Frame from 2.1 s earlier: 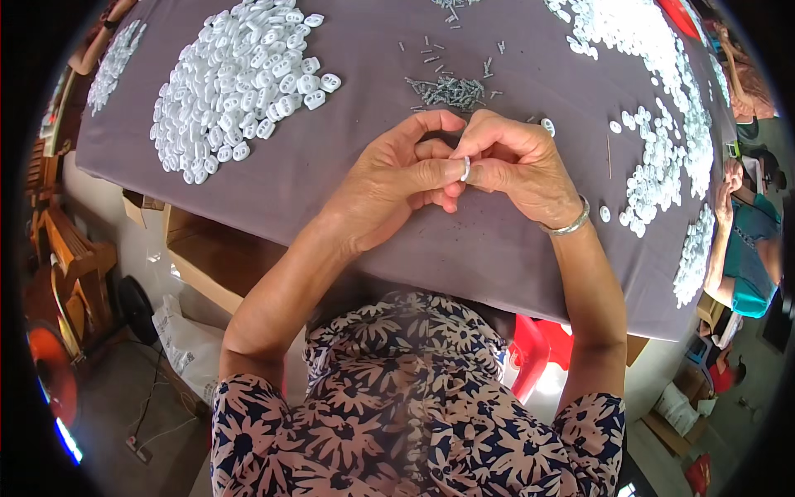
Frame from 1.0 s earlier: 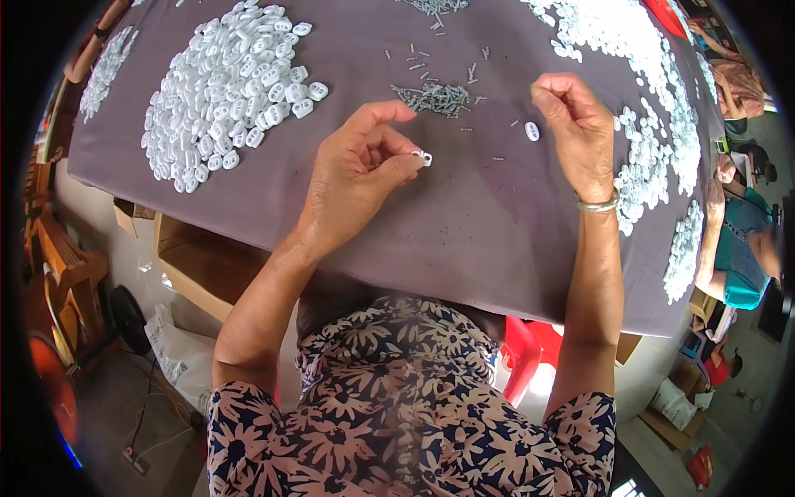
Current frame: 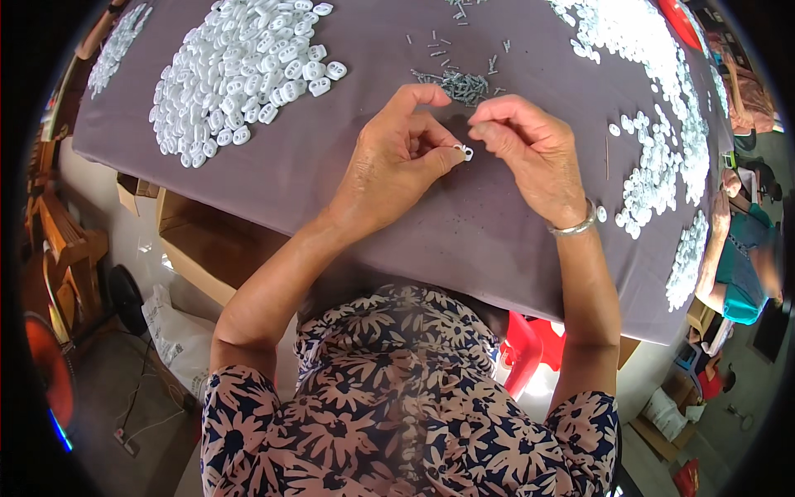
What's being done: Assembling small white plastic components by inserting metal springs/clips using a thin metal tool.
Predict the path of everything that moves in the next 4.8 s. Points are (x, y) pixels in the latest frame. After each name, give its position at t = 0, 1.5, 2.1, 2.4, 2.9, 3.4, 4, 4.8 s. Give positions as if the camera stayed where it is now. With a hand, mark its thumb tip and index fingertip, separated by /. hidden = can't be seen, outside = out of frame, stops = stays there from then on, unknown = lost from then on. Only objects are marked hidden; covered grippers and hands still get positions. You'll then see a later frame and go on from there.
small white two-hole plastic insert: (465, 153) (449, 142) (466, 146) (464, 145) (467, 149) stops
small metal spring: (472, 127) (451, 134) (462, 134) (467, 134) (465, 141) stops
left hand: (456, 153)/(445, 108) (442, 148)/(425, 88) (455, 146)/(429, 85) (455, 146)/(433, 86) (454, 148)/(436, 85) (456, 149)/(441, 89) (455, 145)/(436, 87) (454, 151)/(443, 100)
right hand: (483, 126)/(477, 120) (465, 130)/(471, 133) (475, 128)/(468, 125) (515, 105)/(502, 96) (476, 133)/(473, 133) (471, 134)/(475, 137) (471, 131)/(476, 134) (551, 124)/(555, 119)

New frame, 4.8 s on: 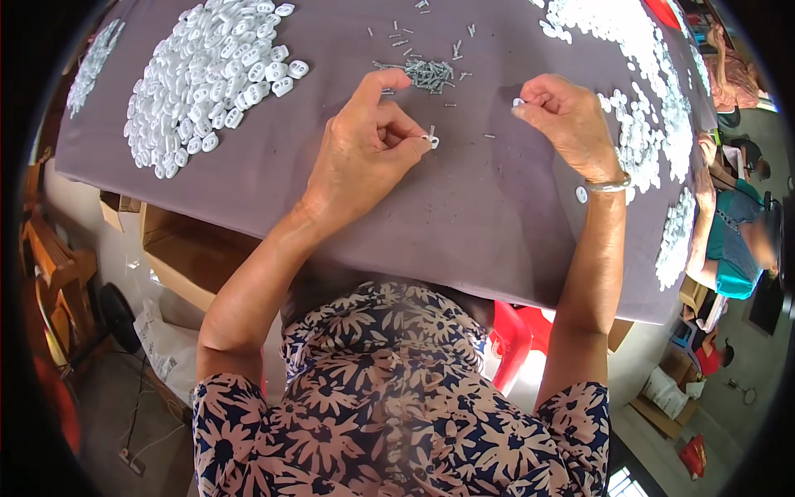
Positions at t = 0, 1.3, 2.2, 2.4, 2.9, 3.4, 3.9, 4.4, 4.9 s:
white oval two-hole plastic housing: (519, 106) (465, 105) (437, 125) (439, 123) (437, 132) (433, 128) (433, 132) (429, 138) (429, 141)
left hand: (422, 141)/(408, 91) (428, 146)/(422, 90) (427, 148)/(424, 90) (427, 148)/(424, 93) (427, 147)/(424, 90) (423, 140)/(406, 79) (426, 144)/(412, 89) (421, 149)/(405, 89) (421, 130)/(419, 85)
right hand: (523, 107)/(527, 102) (477, 98)/(461, 93) (449, 122)/(441, 112) (450, 120)/(442, 110) (448, 130)/(443, 123) (437, 142)/(438, 123) (436, 147)/(436, 125) (430, 149)/(430, 132) (424, 151)/(431, 136)

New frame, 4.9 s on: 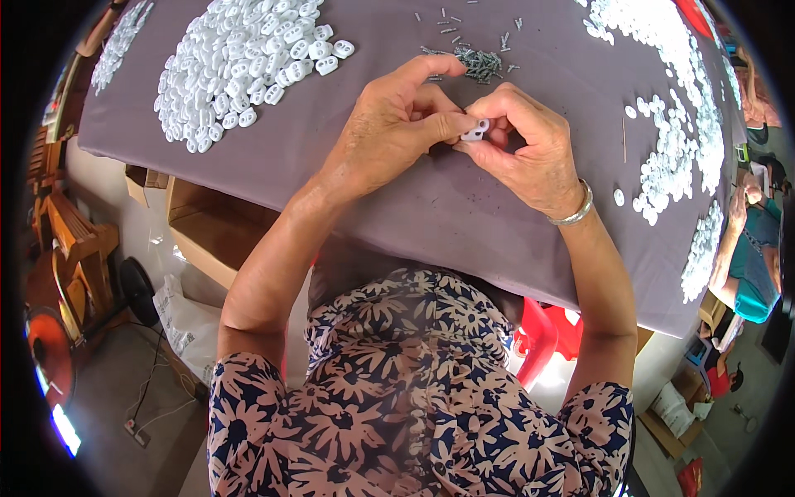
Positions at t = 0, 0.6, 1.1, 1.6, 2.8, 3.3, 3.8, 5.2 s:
small white two-hole plastic insert: (470, 137) (469, 137) hidden hidden (461, 146) (463, 145) (471, 145) (471, 159)
white oval two-hole plastic housing: (476, 129) (475, 129) (479, 137) (476, 148) (466, 139) (464, 135) (485, 114) (456, 104)
left hand: (469, 118)/(466, 73) (468, 124)/(459, 70) (470, 128)/(477, 79) (469, 141)/(479, 86) (454, 149)/(463, 89) (450, 146)/(455, 79) (462, 149)/(455, 84) (452, 106)/(444, 70)
right hand: (469, 139)/(478, 124) (461, 142)/(476, 121) (466, 141)/(477, 127) (458, 158)/(475, 140) (454, 152)/(466, 127) (463, 142)/(468, 127) (488, 110)/(489, 107) (556, 74)/(559, 70)

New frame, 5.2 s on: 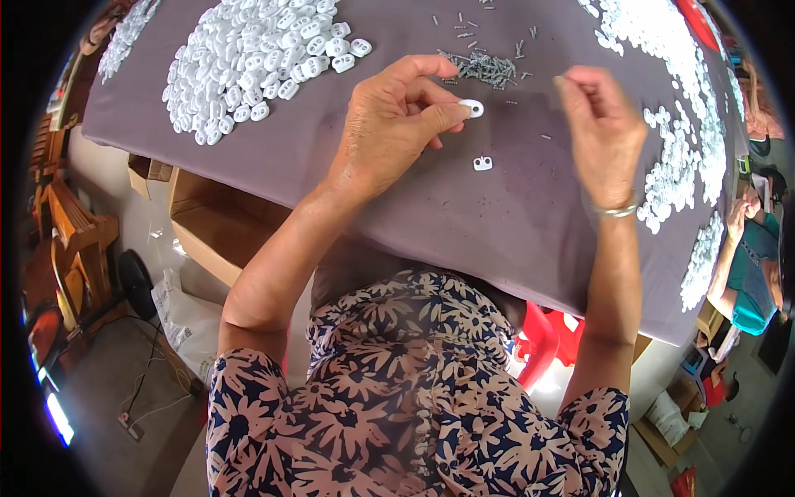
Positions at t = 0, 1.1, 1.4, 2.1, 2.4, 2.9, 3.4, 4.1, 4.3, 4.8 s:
white oval two-hole plastic housing: (470, 108) (454, 100) (475, 97) (464, 98) (474, 94) (476, 96) (477, 99) (480, 102) (480, 107) (481, 110)
thin pointed stick tool: hidden (610, 145) (619, 148) (590, 120) (531, 122) (502, 112) (504, 112) (504, 113) (497, 117) (495, 119)
left hand: (465, 110)/(458, 73) (444, 99)/(438, 73) (465, 96)/(459, 71) (456, 97)/(448, 72) (467, 92)/(453, 64) (470, 92)/(453, 65) (474, 97)/(453, 64) (475, 105)/(455, 65) (475, 109)/(456, 68) (477, 108)/(468, 72)
right hand: (567, 83)/(570, 79) (614, 150)/(620, 156) (616, 142)/(624, 147) (609, 131)/(610, 129) (548, 126)/(546, 125) (521, 114)/(512, 107) (524, 115)/(516, 108) (518, 114)/(513, 108) (512, 117)/(505, 111) (508, 115)/(499, 111)

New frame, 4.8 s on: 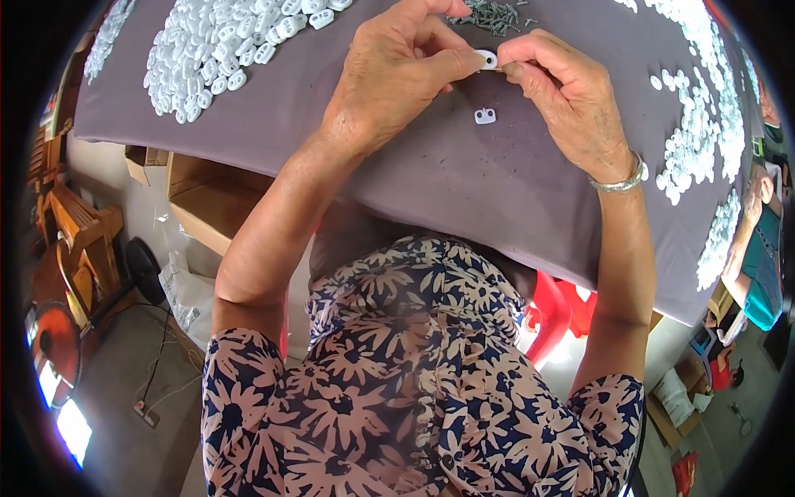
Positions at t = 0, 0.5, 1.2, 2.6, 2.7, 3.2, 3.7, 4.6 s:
small white two-hole plastic insert: (484, 117) (484, 117) (484, 117) (485, 89) (487, 90) (469, 71) (497, 92) (507, 84)
white oval two-hole plastic housing: (483, 60) (479, 41) (492, 38) hidden hidden hidden hidden hidden
thin pointed stick tool: (499, 70) (535, 72) hidden hidden hidden (540, 72) (540, 72) hidden
small metal spring: hidden (474, 54) hidden hidden hidden (529, 86) stops
small metal spring: (566, 86) (566, 86) (566, 86) (566, 86) (566, 86) (566, 86) (550, 76) (522, 62)
left hand: (478, 58)/(466, 20) (468, 43)/(455, 6) (477, 45)/(472, 10) (465, 96)/(486, 50) (466, 94)/(484, 47) (452, 74)/(454, 31) (482, 96)/(483, 46) (492, 85)/(487, 31)
right hand: (514, 65)/(504, 61) (546, 65)/(545, 54) (494, 53)/(488, 53) (499, 98)/(500, 92) (500, 99)/(500, 92) (588, 66)/(588, 63) (559, 82)/(564, 81) (520, 55)/(517, 64)

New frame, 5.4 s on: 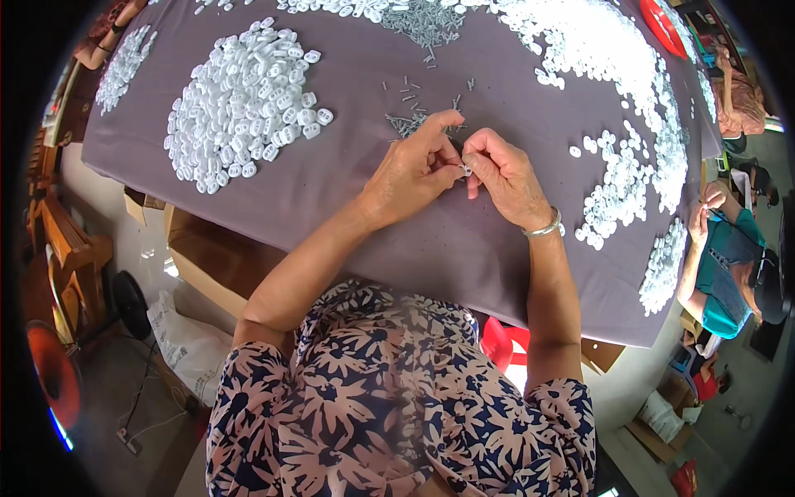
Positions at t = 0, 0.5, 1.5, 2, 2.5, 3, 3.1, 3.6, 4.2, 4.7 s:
small white two-hole plastic insert: (466, 170) (456, 160) (381, 137) (412, 159) (404, 146) (386, 131) (396, 134) (445, 155) stops
white oval two-hole plastic housing: hidden hidden (401, 158) (400, 158) (398, 159) (397, 159) (404, 156) (457, 130) (448, 136) (446, 138)
small metal spring: hidden hidden (380, 127) (412, 155) (397, 138) (383, 122) (395, 125) (448, 146) stops
left hand: (454, 172)/(460, 124) (453, 165)/(448, 115) (376, 140)/(372, 101) (404, 161)/(398, 110) (399, 149)/(394, 111) (381, 135)/(364, 93) (389, 137)/(373, 96) (439, 157)/(432, 119) stops
right hand: (468, 153)/(470, 161) (462, 149)/(468, 153) (522, 163)/(526, 161) (417, 160)/(422, 159) (412, 148)/(414, 149) (407, 155)/(414, 149) (415, 154)/(420, 148) (463, 125)/(457, 121) (457, 129)/(449, 129) (454, 132)/(448, 131)

